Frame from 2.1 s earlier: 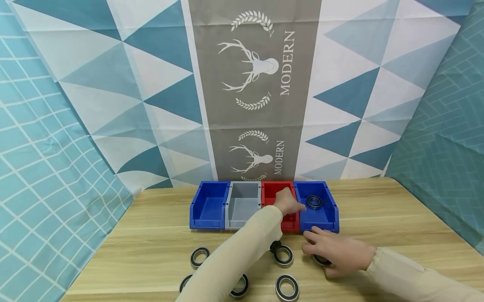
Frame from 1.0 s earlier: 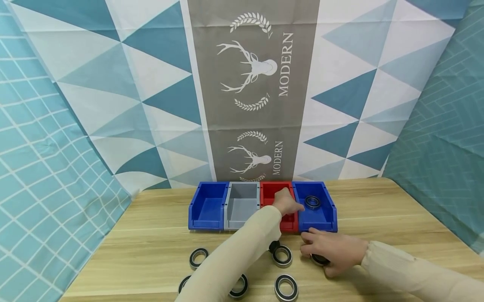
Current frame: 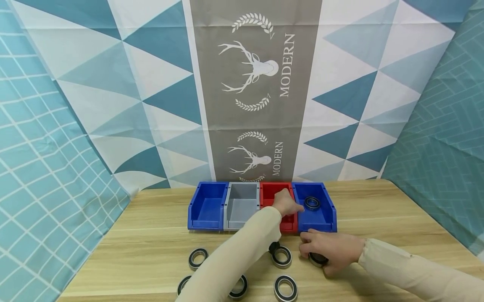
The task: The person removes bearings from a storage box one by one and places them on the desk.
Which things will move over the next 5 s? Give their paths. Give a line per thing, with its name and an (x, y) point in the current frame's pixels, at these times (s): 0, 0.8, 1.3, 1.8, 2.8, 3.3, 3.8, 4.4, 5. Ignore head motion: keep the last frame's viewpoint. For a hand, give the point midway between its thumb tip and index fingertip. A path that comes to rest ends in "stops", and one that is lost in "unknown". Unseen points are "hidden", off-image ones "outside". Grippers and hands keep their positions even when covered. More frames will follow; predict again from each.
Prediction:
right hand: (314, 269) (314, 259) (319, 232) (313, 215) (304, 211) (305, 213) (301, 209) stops

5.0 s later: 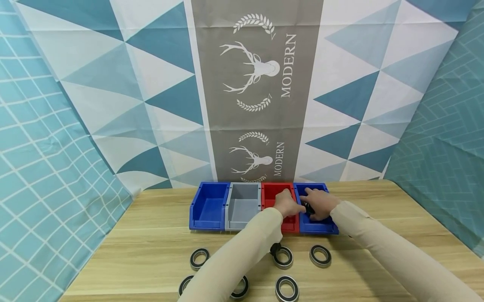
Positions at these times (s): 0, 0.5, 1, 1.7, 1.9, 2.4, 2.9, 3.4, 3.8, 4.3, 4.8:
black and silver ball bearing: (312, 207) (314, 208) (317, 208) (321, 210) (321, 213) (324, 217) (325, 222) (327, 225) (327, 229) (328, 234) (329, 239)
right hand: (301, 210) (303, 212) (306, 212) (311, 215) (312, 217) (315, 222) (318, 228) (319, 231) (319, 236) (321, 240) (320, 247)

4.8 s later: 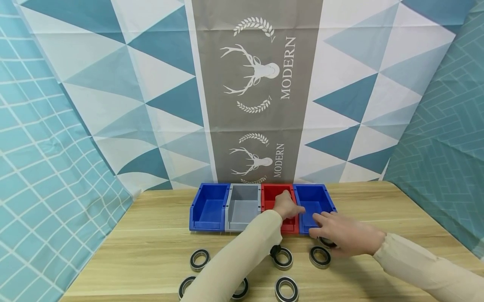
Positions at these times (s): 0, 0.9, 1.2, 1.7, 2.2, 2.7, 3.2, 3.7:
black and silver ball bearing: (328, 240) (329, 249) (329, 253) (329, 260) (330, 265) (330, 272) (329, 281) (329, 287)
right hand: (319, 247) (319, 258) (320, 261) (319, 270) (321, 276) (322, 284) (321, 295) outside

